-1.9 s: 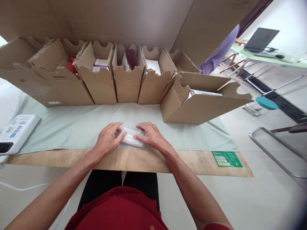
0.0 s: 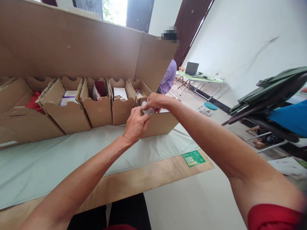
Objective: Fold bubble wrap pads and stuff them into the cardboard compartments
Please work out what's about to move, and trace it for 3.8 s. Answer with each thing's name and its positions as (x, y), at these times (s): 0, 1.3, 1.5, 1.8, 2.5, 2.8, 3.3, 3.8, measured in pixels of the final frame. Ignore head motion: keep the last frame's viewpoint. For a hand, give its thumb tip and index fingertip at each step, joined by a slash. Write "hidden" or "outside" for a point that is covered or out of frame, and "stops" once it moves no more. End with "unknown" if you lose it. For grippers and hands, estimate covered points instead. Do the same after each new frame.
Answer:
folded bubble wrap pad: (147, 109) (142, 120) (109, 141) (110, 139) hidden hidden hidden hidden
cardboard bin with Super Meal carton: (161, 120) (164, 124) (134, 135) (139, 130) (173, 122) (175, 120) (166, 107) (162, 101)
right hand: (142, 111)/(147, 111) (172, 132)/(172, 126) (153, 146)/(155, 140) (148, 146)/(151, 136) (194, 107)/(172, 108) (172, 139)/(177, 131) (167, 121)/(167, 115) (163, 117)/(162, 114)

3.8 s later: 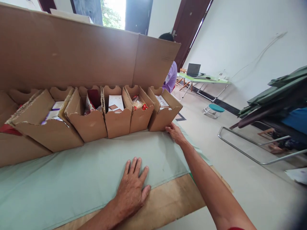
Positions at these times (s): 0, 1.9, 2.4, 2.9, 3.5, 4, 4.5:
cardboard bin with Super Meal carton: (163, 110) hidden hidden (154, 104) stops
bubble wrap sheet: hidden outside outside outside (84, 186) (78, 189) (77, 193)
left hand: (150, 187)/(148, 168) outside outside outside (38, 227)/(51, 215) (77, 219)/(88, 196) (43, 229)/(60, 217)

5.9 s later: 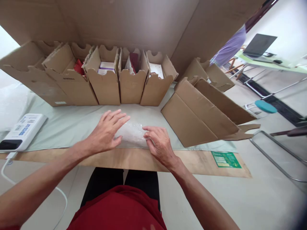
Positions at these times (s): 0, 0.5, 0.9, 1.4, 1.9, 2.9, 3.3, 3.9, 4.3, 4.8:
bubble wrap sheet: (130, 133) (137, 129) (133, 130) (134, 130) (138, 135) (143, 148) (135, 135) (132, 134) (138, 141) (133, 145)
left hand: (118, 131)/(125, 122) (127, 157)/(129, 143) (134, 136)/(133, 121) (125, 159)/(130, 139) (116, 135)/(115, 139) (138, 124)/(142, 117) (133, 156)/(134, 138) (127, 145)/(132, 136) (129, 141)/(131, 136) (127, 141)/(127, 140)
right hand: (150, 135)/(144, 137) (176, 149)/(165, 138) (140, 131)/(139, 119) (155, 147)/(150, 140) (161, 140)/(161, 141) (153, 159)/(151, 145) (154, 142)/(146, 140) (146, 147)/(136, 142) (146, 139)/(143, 133) (141, 144)/(138, 142)

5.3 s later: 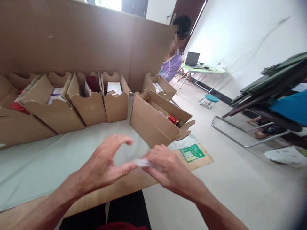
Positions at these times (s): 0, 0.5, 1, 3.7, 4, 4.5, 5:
cardboard bin with red and clear snack bag: (158, 120) (156, 121) (156, 123) (157, 114) (144, 110) (140, 97) (140, 97)
bubble wrap sheet: (143, 163) (211, 114) (169, 107) hidden hidden hidden hidden
left hand: (131, 155)/(134, 145) (142, 124)/(146, 126) (139, 128)/(143, 130) (142, 128)/(138, 113) (130, 116)/(129, 111) (134, 132)/(129, 122) (133, 134)/(129, 122)
right hand: (143, 164)/(142, 168) (212, 110)/(218, 111) (173, 105)/(177, 105) (150, 128)/(151, 122) (164, 116)/(154, 114) (138, 132)/(135, 124) (131, 126)/(126, 119)

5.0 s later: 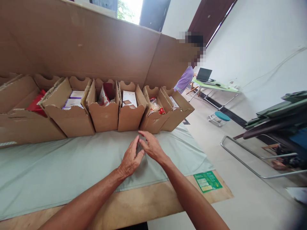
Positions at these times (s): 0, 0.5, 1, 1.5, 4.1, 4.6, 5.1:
cardboard bin with white carton with brown squares: (130, 107) (130, 107) (132, 122) (152, 173) (172, 143) stops
left hand: (144, 151)/(139, 136) (143, 155)/(139, 136) (109, 129)/(103, 120) (146, 181)/(120, 140) (20, 161)/(28, 153) outside unknown
right hand: (141, 140)/(137, 133) (143, 132)/(141, 123) (143, 127)/(139, 126) (210, 229)/(196, 206) unknown

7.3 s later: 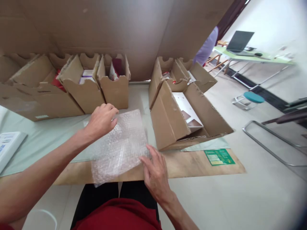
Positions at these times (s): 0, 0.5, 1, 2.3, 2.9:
cardboard bin with white carton with brown squares: (186, 117) (186, 120) (187, 118) (180, 113) (180, 113)
bubble wrap sheet: (120, 146) (129, 145) (129, 145) (118, 149) (124, 150)
left hand: (116, 120)/(118, 117) (169, 149)/(157, 119) (169, 146)/(163, 121) (99, 167)/(107, 163) (105, 145)/(107, 137)
right hand: (151, 164)/(140, 159) (190, 147)/(195, 135) (193, 144)/(195, 136) (144, 170)/(141, 165) (147, 157)/(147, 148)

